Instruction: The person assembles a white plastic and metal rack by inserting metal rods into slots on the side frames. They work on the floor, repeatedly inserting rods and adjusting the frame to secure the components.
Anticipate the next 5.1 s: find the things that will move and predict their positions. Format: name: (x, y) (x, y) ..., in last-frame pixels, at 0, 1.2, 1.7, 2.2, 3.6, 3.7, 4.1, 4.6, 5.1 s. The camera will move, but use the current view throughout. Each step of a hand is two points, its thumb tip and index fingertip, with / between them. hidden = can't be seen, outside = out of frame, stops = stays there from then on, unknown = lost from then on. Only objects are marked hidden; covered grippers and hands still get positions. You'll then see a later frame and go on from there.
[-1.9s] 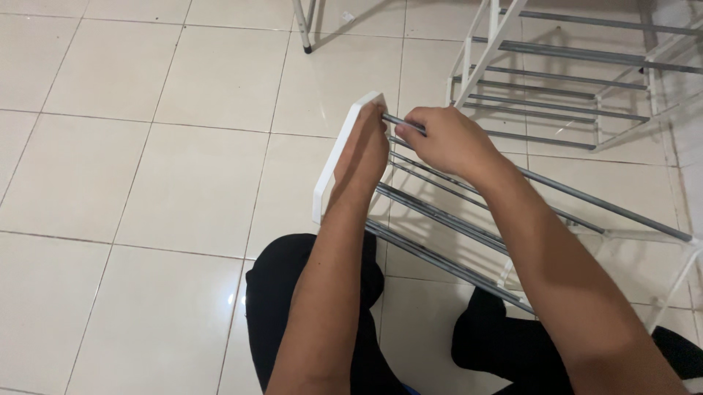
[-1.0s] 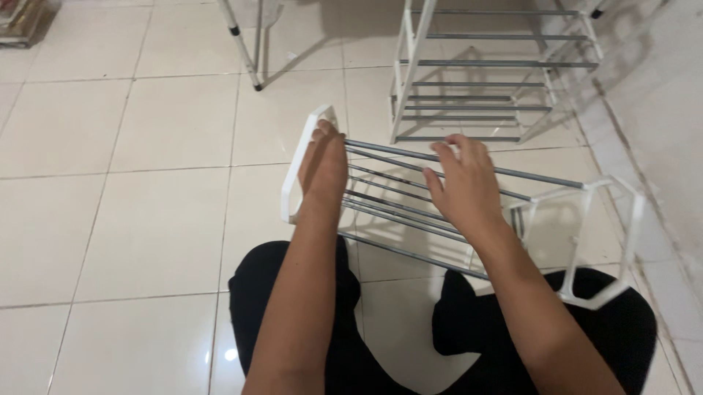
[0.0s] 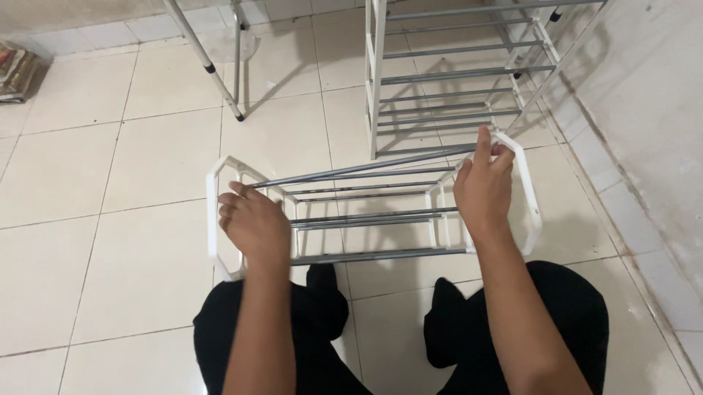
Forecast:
white plastic and metal shoe rack: (368, 208) (347, 230) (345, 231) (341, 231) (334, 230) stops
grey metal rod: (368, 167) (356, 178) (364, 184) (355, 197) (352, 183) (359, 191) (368, 211) (361, 198) (362, 201)
left hand: (277, 201)/(229, 183) (475, 157)/(456, 162) (466, 161)/(462, 152) (468, 158)/(452, 163) (455, 150)/(448, 143) (446, 159)/(448, 142) (455, 150)/(445, 155) (448, 157)/(449, 144) (459, 147)/(439, 161)
right hand: (466, 163)/(485, 127) (485, 147)/(486, 149) (482, 151)/(483, 149) (479, 150)/(479, 149) (464, 166)/(476, 143) (464, 164)/(476, 143) (463, 160)/(471, 140) (462, 157)/(470, 139) (458, 156)/(475, 135)

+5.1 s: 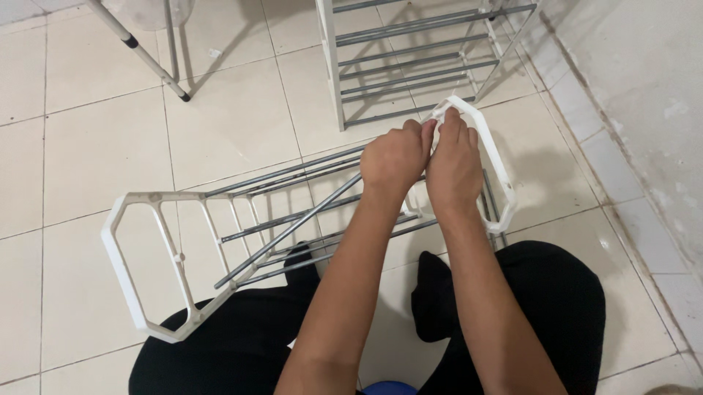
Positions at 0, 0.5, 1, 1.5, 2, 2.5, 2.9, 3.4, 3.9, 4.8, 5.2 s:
white plastic and metal shoe rack: (315, 216) (312, 195) (305, 187) stops
grey metal rod: (330, 200) (321, 188) (311, 172) (308, 176) (453, 151) (618, 240) (621, 273) (540, 251) (514, 243) (525, 238) (507, 232)
left hand: (433, 122)/(412, 141) (410, 119)/(396, 122) (391, 119)/(391, 100) (379, 139)/(381, 116) (380, 168)/(365, 165) (541, 237)/(519, 225) (504, 242)/(501, 234) (477, 231)/(472, 218) (470, 232)/(468, 225) (474, 248)/(472, 237) (396, 253)/(390, 240)
right hand: (434, 134)/(451, 106) (425, 122)/(442, 85) (402, 143)/(415, 104) (388, 128)/(398, 97) (657, 109)/(634, 106) (633, 248)/(631, 237) (639, 282)/(639, 279) (540, 254)/(541, 255) (513, 241)/(517, 245) (499, 221)/(503, 213) (452, 189)/(461, 181)

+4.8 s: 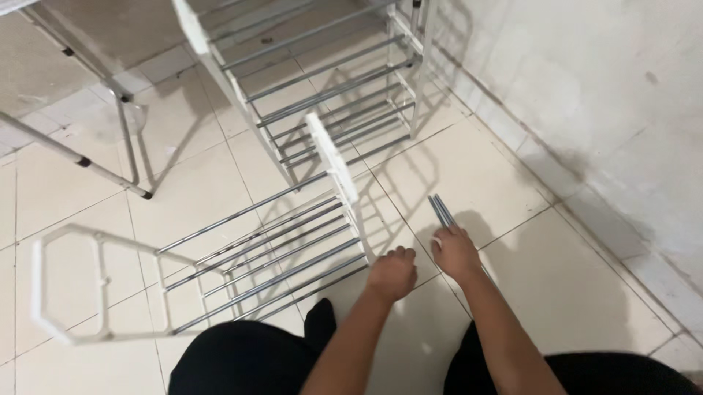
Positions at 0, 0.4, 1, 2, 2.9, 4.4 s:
white plastic and metal shoe rack: (242, 252) (242, 252) (242, 252) (262, 234) (280, 251) (284, 260)
grey metal rod: (461, 250) (443, 251) (416, 251) stops
grey metal rod: (269, 285) (269, 285) (269, 285) (250, 245) (269, 263) (270, 277)
left hand: (412, 271)/(409, 260) (319, 294)/(312, 282) (171, 376)/(158, 379) (157, 311)/(132, 295) (165, 312)/(152, 303) (173, 303)/(166, 306)
right hand: (431, 240)/(434, 231) (353, 222)/(365, 213) (289, 259)/(309, 247) (190, 294)/(183, 279) (170, 301)/(190, 298) (163, 310)/(170, 297)

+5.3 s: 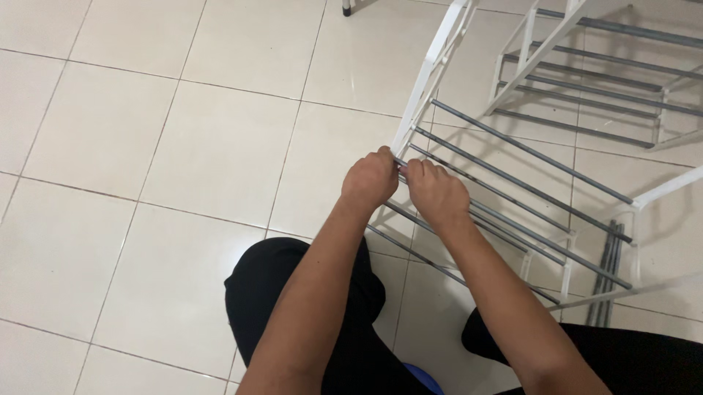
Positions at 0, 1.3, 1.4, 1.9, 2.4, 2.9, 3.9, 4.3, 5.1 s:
grey metal rod: (511, 222) (517, 232) (516, 233) (516, 229) (519, 230) (525, 224) (520, 219) (527, 223) (524, 225)
left hand: (388, 167)/(382, 165) (397, 181)/(386, 172) (398, 186)/(385, 171) (398, 185)/(389, 173) (398, 186)/(386, 171) (400, 181)/(392, 169) (396, 168)/(388, 166) (396, 169)/(390, 167) (395, 189)/(392, 172)
right hand: (401, 169)/(418, 174) (402, 169)/(406, 186) (404, 174)/(407, 183) (401, 173)/(409, 183) (402, 177)/(415, 176) (405, 162)/(413, 180) (406, 169)/(421, 173) (413, 159)/(425, 178) (400, 169)/(415, 177)

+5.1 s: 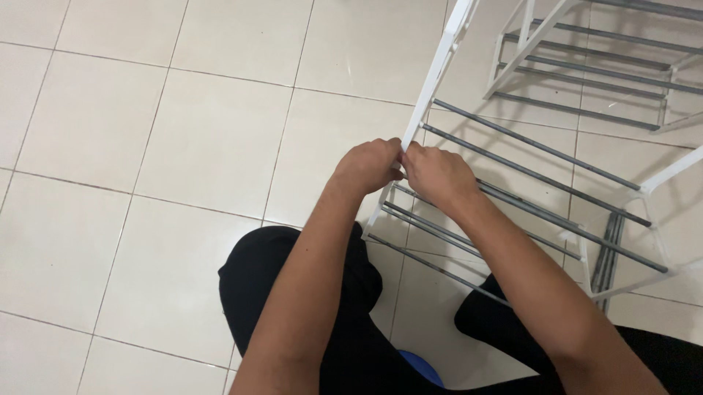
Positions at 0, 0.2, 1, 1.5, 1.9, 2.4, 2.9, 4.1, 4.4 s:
white plastic and metal shoe rack: (518, 195) (523, 196) (515, 181) (494, 164) (487, 157) (494, 151) (475, 142) (465, 144) (461, 147)
grey metal rod: (533, 211) (536, 209) (526, 196) (481, 185) (477, 182) (482, 177) (484, 179) (466, 196) (460, 201)
left hand: (397, 177)/(393, 160) (399, 173)/(391, 158) (394, 163)/(388, 148) (368, 143)/(359, 128) (357, 147)/(343, 137) (378, 165)/(340, 138) (560, 229)/(585, 196) (597, 215)/(593, 197) (587, 219)/(574, 205)
right hand: (402, 156)/(418, 163) (403, 161)/(408, 171) (528, 206)/(556, 180) (573, 232)/(580, 221) (566, 226)/(591, 235) (626, 210)/(634, 216) (633, 197)/(622, 209) (613, 203)/(612, 204) (606, 210)/(605, 206)

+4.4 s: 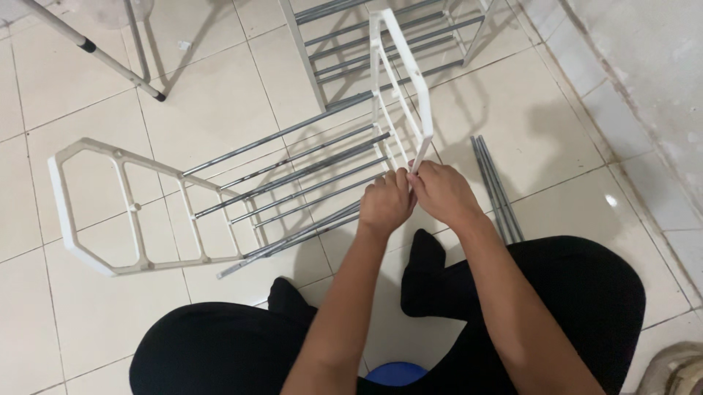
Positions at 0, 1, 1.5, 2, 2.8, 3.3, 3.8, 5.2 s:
white plastic and metal shoe rack: (280, 187) (276, 180) (281, 173) (279, 172) (276, 174) (272, 175) (272, 172) (276, 191)
grey metal rod: (315, 226) (305, 225) (302, 212) (301, 213) (297, 217) (297, 221) (296, 233) (355, 219)
left hand: (414, 186)/(400, 181) (408, 181)/(391, 186) (408, 188)/(389, 174) (409, 183)/(393, 188) (400, 192)/(382, 183) (400, 183)/(388, 192) (393, 187)/(382, 190) (392, 218)/(387, 200)
right hand: (412, 176)/(415, 171) (410, 173)/(408, 172) (407, 178)/(407, 173) (405, 178)/(407, 171) (399, 179)/(405, 175) (399, 180)/(402, 177) (395, 181)/(402, 178) (461, 193)/(449, 177)

